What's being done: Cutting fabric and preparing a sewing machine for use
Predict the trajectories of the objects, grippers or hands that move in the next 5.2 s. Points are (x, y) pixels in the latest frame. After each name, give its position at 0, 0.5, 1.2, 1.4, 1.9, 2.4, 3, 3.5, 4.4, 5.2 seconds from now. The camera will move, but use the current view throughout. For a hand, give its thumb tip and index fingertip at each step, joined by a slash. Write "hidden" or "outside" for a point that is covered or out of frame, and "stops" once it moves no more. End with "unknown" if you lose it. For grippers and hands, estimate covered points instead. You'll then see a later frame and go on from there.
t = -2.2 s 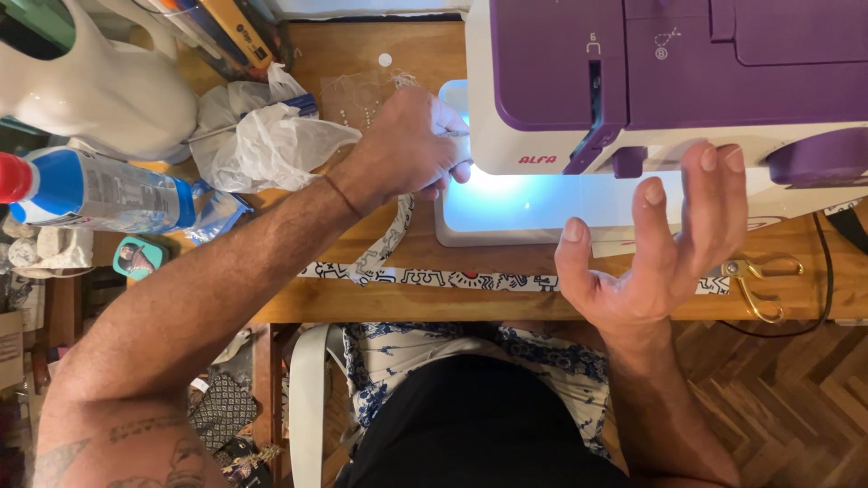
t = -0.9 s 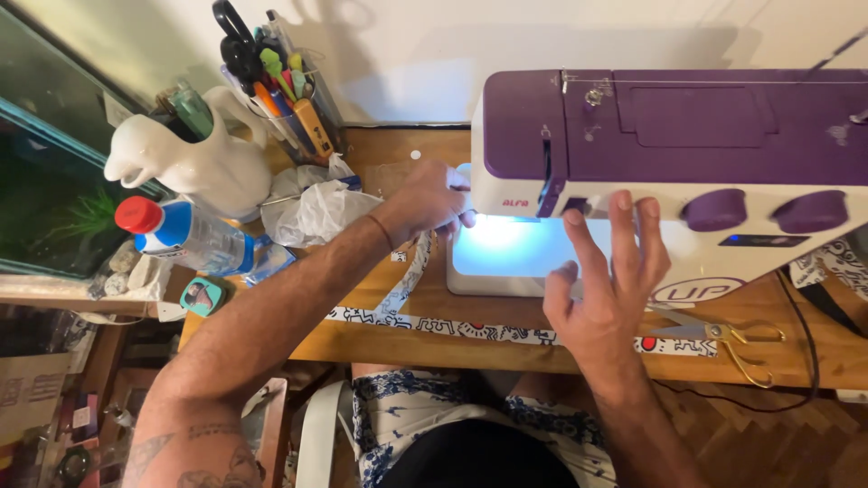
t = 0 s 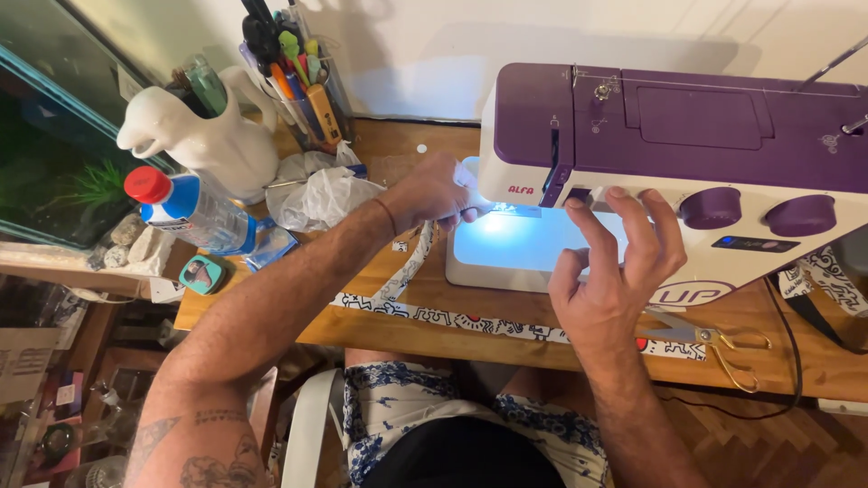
left hand: (466, 204)/(474, 214) (486, 210)/(473, 218) (466, 198)/(474, 210) (469, 194)/(479, 210) (466, 191)/(484, 193) (468, 187)/(481, 184) (465, 189)/(485, 196) (466, 196)/(479, 211) (486, 211)/(468, 222) (467, 189)/(481, 198)

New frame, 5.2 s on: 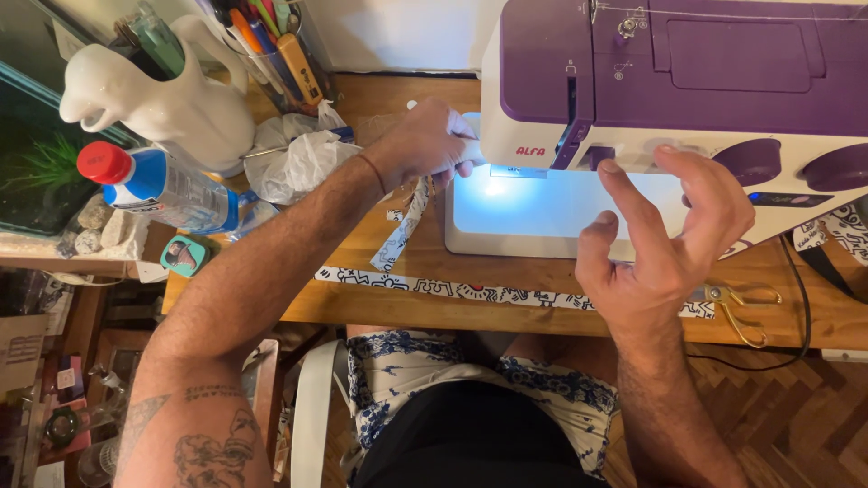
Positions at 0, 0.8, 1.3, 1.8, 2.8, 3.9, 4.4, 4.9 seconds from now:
folded black-and-white patterned fabric strip: (420, 197) (420, 202) (419, 203) (417, 200) (417, 198) (468, 158) (451, 167) (428, 214)
left hand: (462, 148)/(477, 158) (472, 163)/(476, 174) (464, 168)/(471, 179) (459, 149)/(472, 154) (460, 149)/(472, 159) (464, 158)/(460, 160) (443, 177)/(445, 176) (412, 157)/(417, 168)
right hand: (618, 213)/(602, 166) (642, 205)/(597, 168) (622, 206)/(606, 167) (623, 204)/(609, 160) (631, 224)/(623, 176) (581, 153)/(571, 120) (575, 154)/(573, 120) (754, 339)/(752, 328)

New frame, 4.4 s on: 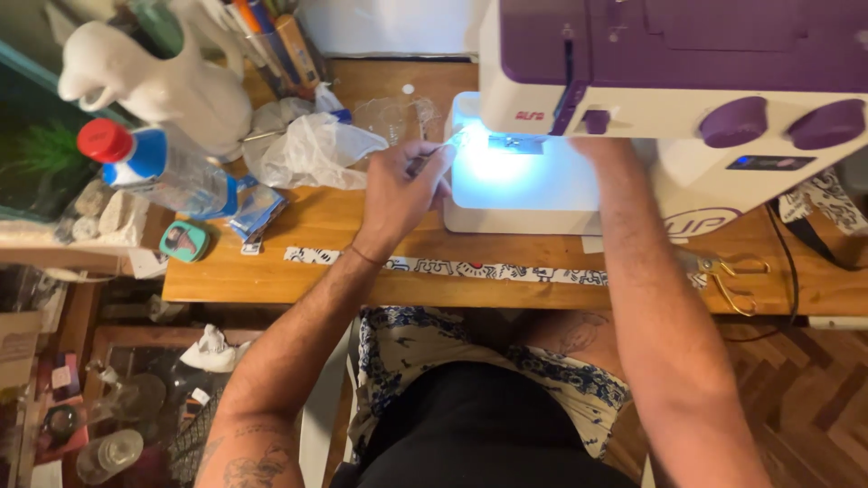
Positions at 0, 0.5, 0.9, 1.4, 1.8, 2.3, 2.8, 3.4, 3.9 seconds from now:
folded black-and-white patterned fabric strip: (454, 141) (432, 187) (428, 197) (429, 194) (433, 190) (440, 186) (446, 182) (446, 178) (435, 188)
gold-handled scissors: (709, 266) (709, 266) (709, 266) (637, 251) (573, 237) (481, 219) (463, 193) (465, 176) (557, 274)
left hand: (447, 150)/(447, 151) (416, 131)/(421, 142) (451, 145)/(445, 125) (447, 143)/(449, 128) (455, 140)/(457, 133) (459, 141)/(460, 135) (463, 142)/(463, 135) (455, 140)/(455, 134) (434, 173)/(432, 140)
right hand: (574, 127)/(572, 93) (750, 301)/(748, 291) (749, 300)/(750, 272) unknown

